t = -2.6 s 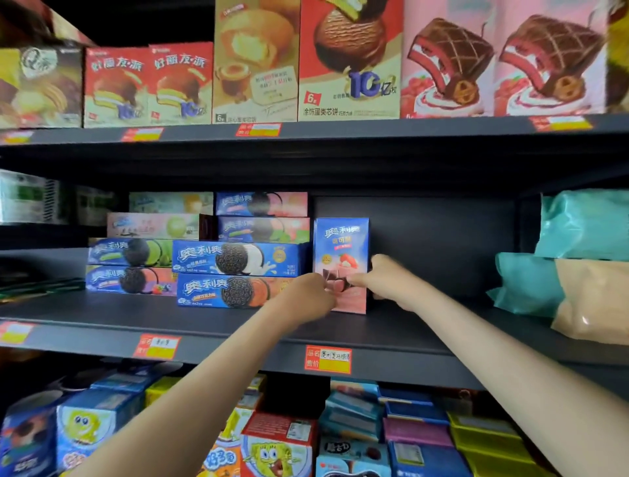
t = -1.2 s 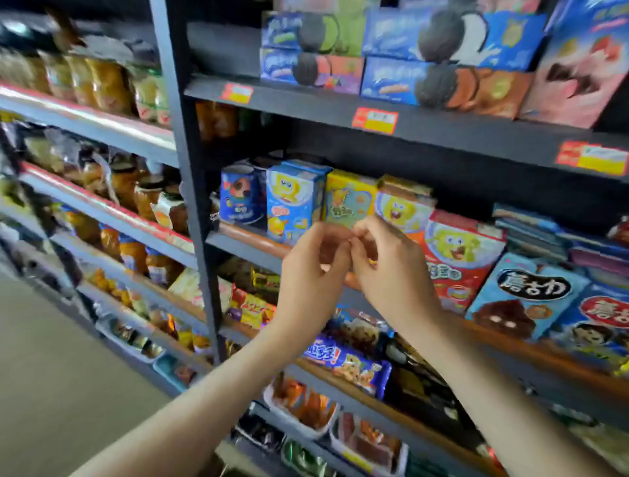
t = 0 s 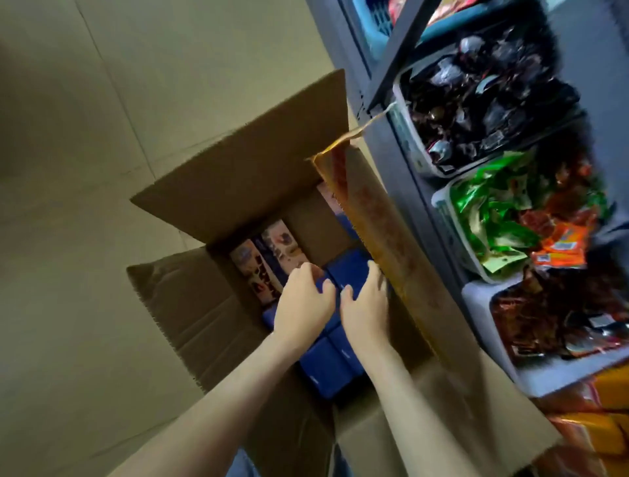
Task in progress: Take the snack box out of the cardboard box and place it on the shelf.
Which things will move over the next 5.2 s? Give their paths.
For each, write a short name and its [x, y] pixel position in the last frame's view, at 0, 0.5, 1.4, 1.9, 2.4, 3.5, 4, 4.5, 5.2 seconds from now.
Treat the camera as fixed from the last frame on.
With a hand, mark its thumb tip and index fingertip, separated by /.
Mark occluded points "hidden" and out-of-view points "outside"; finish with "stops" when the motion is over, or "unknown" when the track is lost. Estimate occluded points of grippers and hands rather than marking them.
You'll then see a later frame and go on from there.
tall blue and pink Oreo box: [336, 207] [336, 207] [349, 201] [343, 207] [285, 237] hidden hidden hidden hidden
left hand: [326, 276]/[324, 279] [371, 232]/[348, 215] [347, 228]/[341, 225] [348, 212]/[338, 219] [273, 225]/[274, 226] unknown
right hand: [349, 281]/[373, 253] [392, 227]/[414, 201] [368, 195]/[370, 182] [360, 193]/[355, 206] [325, 275]/[309, 221] unknown

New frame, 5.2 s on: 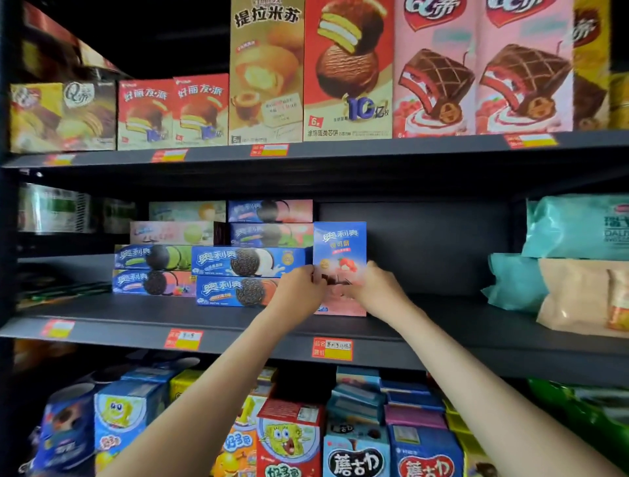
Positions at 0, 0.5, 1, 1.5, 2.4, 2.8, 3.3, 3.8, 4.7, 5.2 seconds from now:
peach Oreo wafer roll box: hidden hidden hidden hidden hidden hidden hidden outside outside [367, 289]
left hand: [317, 274]/[318, 288] [322, 287]/[322, 282] [287, 300]/[294, 291] outside unknown
right hand: [332, 288]/[351, 270] [336, 285]/[356, 276] [323, 290]/[333, 294] outside outside outside outside outside [237, 468]/[212, 474] [381, 288]/[369, 283]

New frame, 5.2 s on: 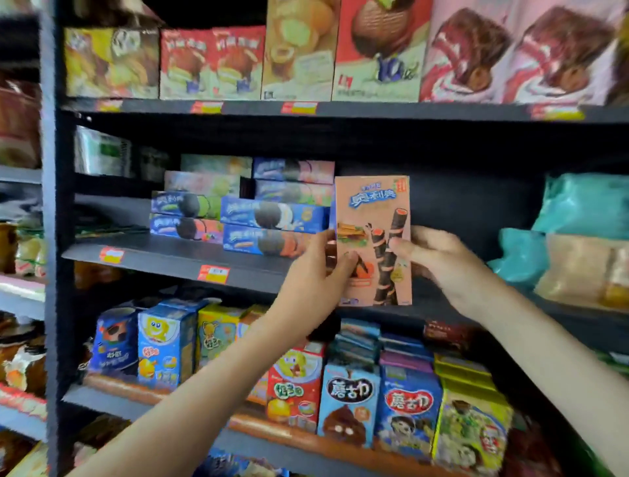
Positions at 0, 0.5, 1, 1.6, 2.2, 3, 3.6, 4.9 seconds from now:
peach Oreo wafer roll box: [374, 241] [430, 225] [411, 228] [411, 228] [403, 222] stops
left hand: [352, 251]/[348, 234] [415, 236]/[418, 233] [395, 254]/[401, 249] [411, 249]/[406, 247] [339, 290]/[342, 286] outside outside outside
right hand: [387, 243]/[377, 238] [438, 231]/[442, 224] [425, 242]/[429, 244] [431, 235]/[423, 239] [349, 297]/[338, 294] outside outside outside

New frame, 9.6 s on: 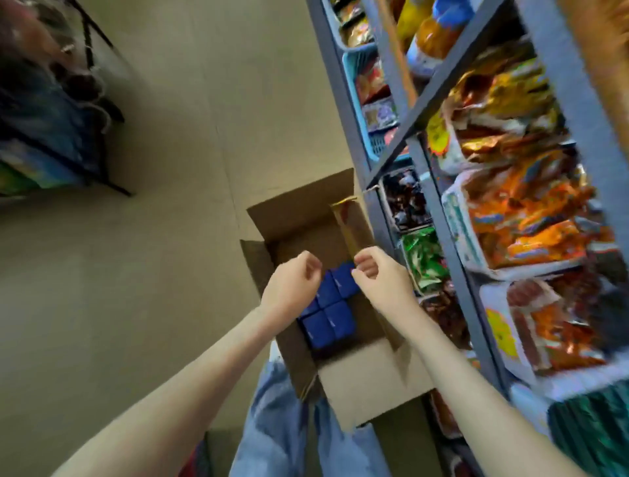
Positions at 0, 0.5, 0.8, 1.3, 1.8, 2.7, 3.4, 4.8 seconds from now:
square blue Oreo cake box: [327, 289] [327, 289] [320, 288] [326, 290] [329, 288] outside hidden hidden
square blue Oreo cake box: [310, 306] [310, 306] [300, 297] [303, 307] [303, 301] outside hidden hidden
left hand: [316, 267]/[321, 265] [313, 311]/[298, 290] [306, 306]/[298, 279] [307, 327]/[306, 309] [313, 304]/[306, 297] outside/[557, 144] unknown
right hand: [355, 272]/[354, 263] [332, 307]/[338, 288] [323, 301]/[318, 273] [318, 299]/[328, 278] [325, 307]/[337, 285] outside unknown

